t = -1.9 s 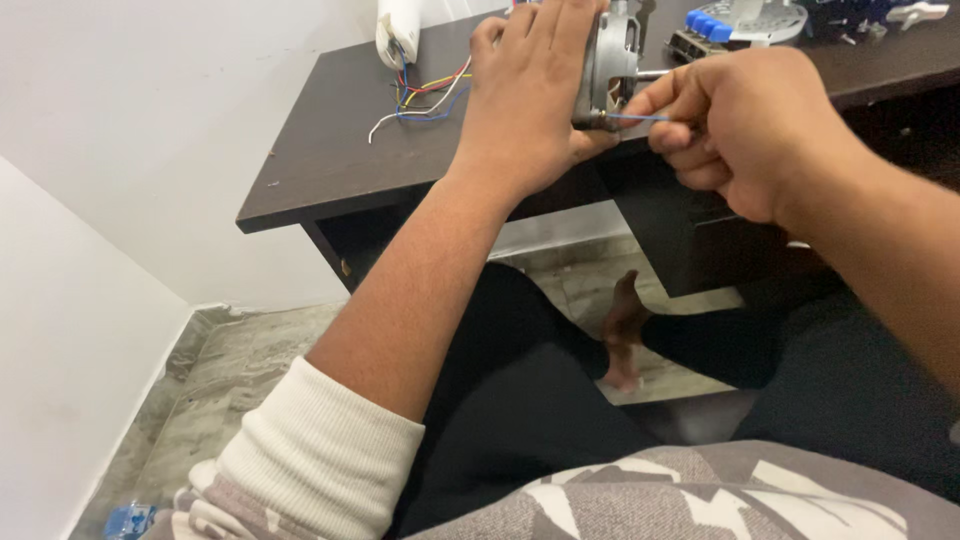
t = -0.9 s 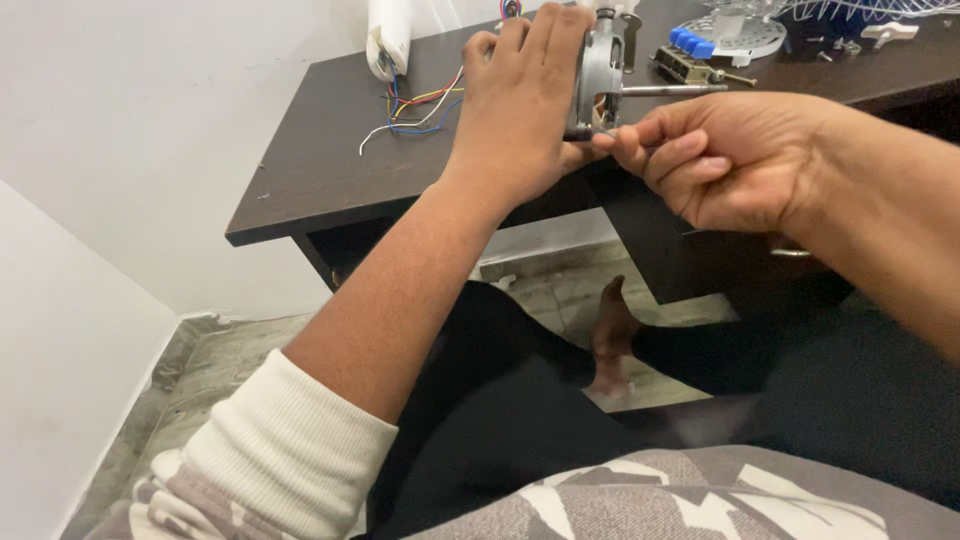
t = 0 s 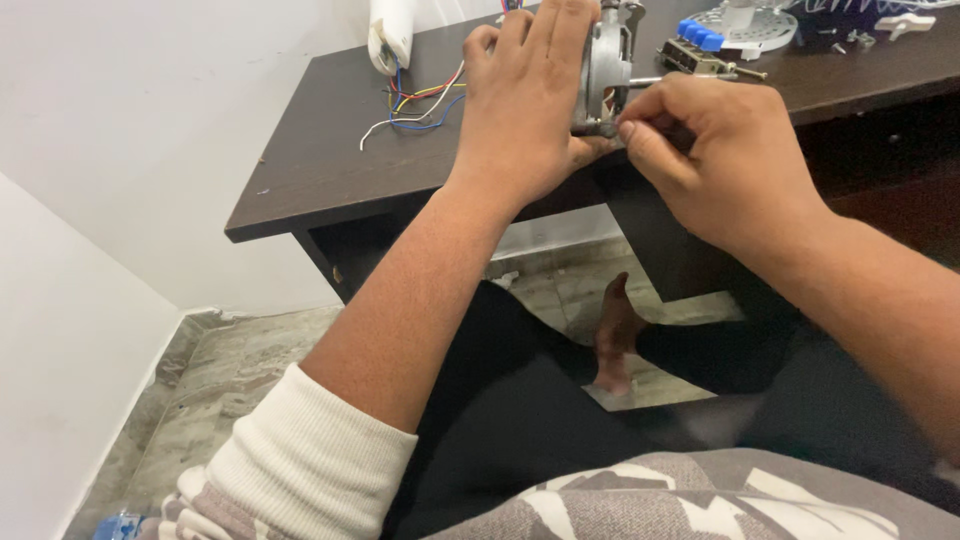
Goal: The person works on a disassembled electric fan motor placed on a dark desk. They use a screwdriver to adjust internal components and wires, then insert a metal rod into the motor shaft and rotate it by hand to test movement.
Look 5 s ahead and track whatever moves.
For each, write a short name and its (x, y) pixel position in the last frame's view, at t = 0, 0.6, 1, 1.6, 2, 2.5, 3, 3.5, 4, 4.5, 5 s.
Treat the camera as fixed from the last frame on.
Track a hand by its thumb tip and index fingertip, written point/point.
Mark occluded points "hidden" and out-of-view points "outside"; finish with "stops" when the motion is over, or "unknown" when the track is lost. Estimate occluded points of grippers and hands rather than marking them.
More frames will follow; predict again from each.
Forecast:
silver fan motor: (600, 72) (594, 72) (597, 70) (597, 69) (560, 56) (554, 53) (566, 62) (531, 63) (510, 78) stops
thin blue screwdriver tool: (617, 125) (653, 138) (609, 124) (648, 138) (757, 82) (641, 87) (679, 96) stops
long metal bolt: (749, 72) (749, 72) (749, 72) (749, 72) (749, 72) hidden hidden hidden (750, 64) (778, 52) (704, 45)
left hand: (606, 146)/(590, 2) (604, 137)/(590, 4) (605, 136)/(592, 8) (601, 142)/(591, 7) (585, 125)/(542, 0) (586, 127)/outside (589, 135)/outside (551, 89)/(511, 6) (528, 111)/(495, 19) (527, 119)/(493, 27) (527, 120)/(497, 23)
right hand: (630, 128)/(633, 124) (623, 118)/(622, 134) (610, 128)/(617, 116) (625, 116)/(610, 134) (772, 82)/(742, 83) (648, 64)/(655, 43) (672, 35)/(671, 34) (626, 69)/(622, 65) (771, 64)/(799, 50) (801, 50)/(810, 64) (671, 3)/(685, 9)

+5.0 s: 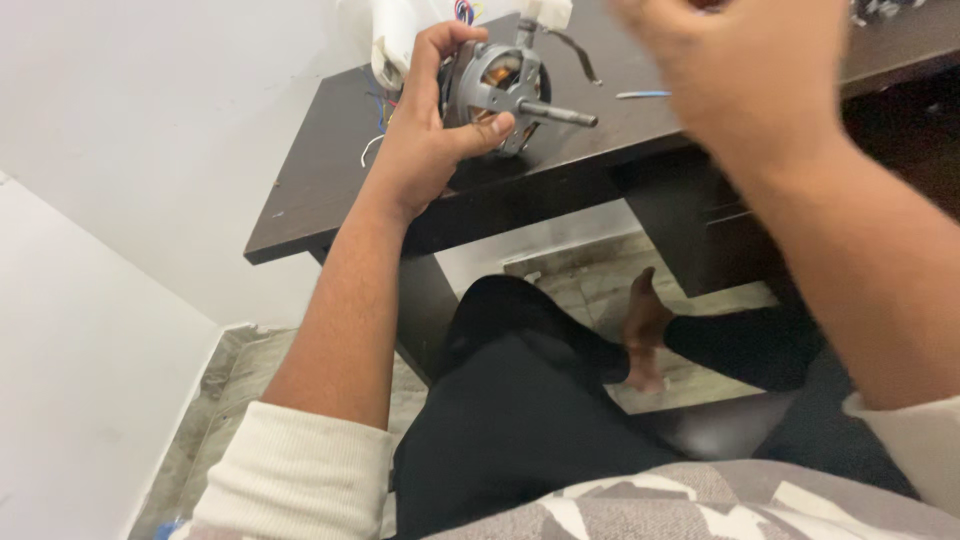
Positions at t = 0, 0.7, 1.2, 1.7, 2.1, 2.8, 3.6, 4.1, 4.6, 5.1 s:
silver fan motor: (492, 96) (504, 92) (506, 88) (510, 80) (518, 85) (507, 132) (516, 113) (495, 73) (507, 84) (509, 95)
long metal bolt: (694, 41) (516, 42) (515, 39) hidden hidden hidden (651, 378) (598, 251) (503, 19) (522, 46)
left hand: (513, 132)/(477, 37) (529, 124)/(482, 29) (531, 122)/(479, 26) (555, 122)/(491, 30) (564, 128)/(499, 31) (554, 129)/(518, 110) (561, 141)/(489, 63) (543, 117)/(462, 31) (564, 121)/(478, 42) (562, 132)/(475, 45)
right hand: (654, 3)/(670, 7) (549, 55)/(569, 59) (577, 58)/(568, 47) unknown

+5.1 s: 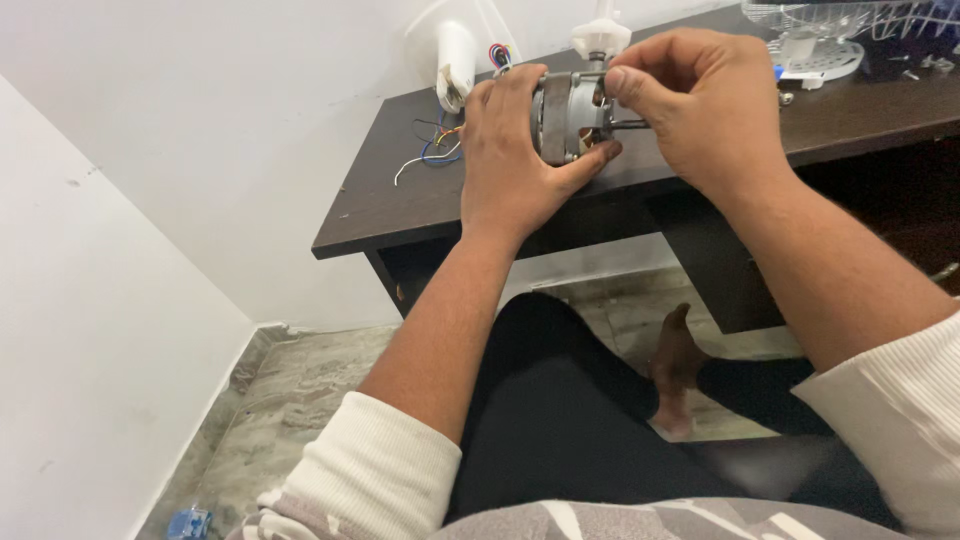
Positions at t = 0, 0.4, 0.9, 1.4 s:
silver fan motor: (570, 117) (573, 120) (584, 130) (586, 129)
long metal bolt: (591, 75) (599, 79) (621, 78) (627, 80)
left hand: (615, 152)/(544, 71) (616, 154)/(545, 85) (600, 151)/(567, 69) (607, 131)/(588, 82)
right hand: (613, 75)/(615, 73) (624, 73)/(626, 78) (640, 81)/(639, 97) (644, 89)/(646, 102)

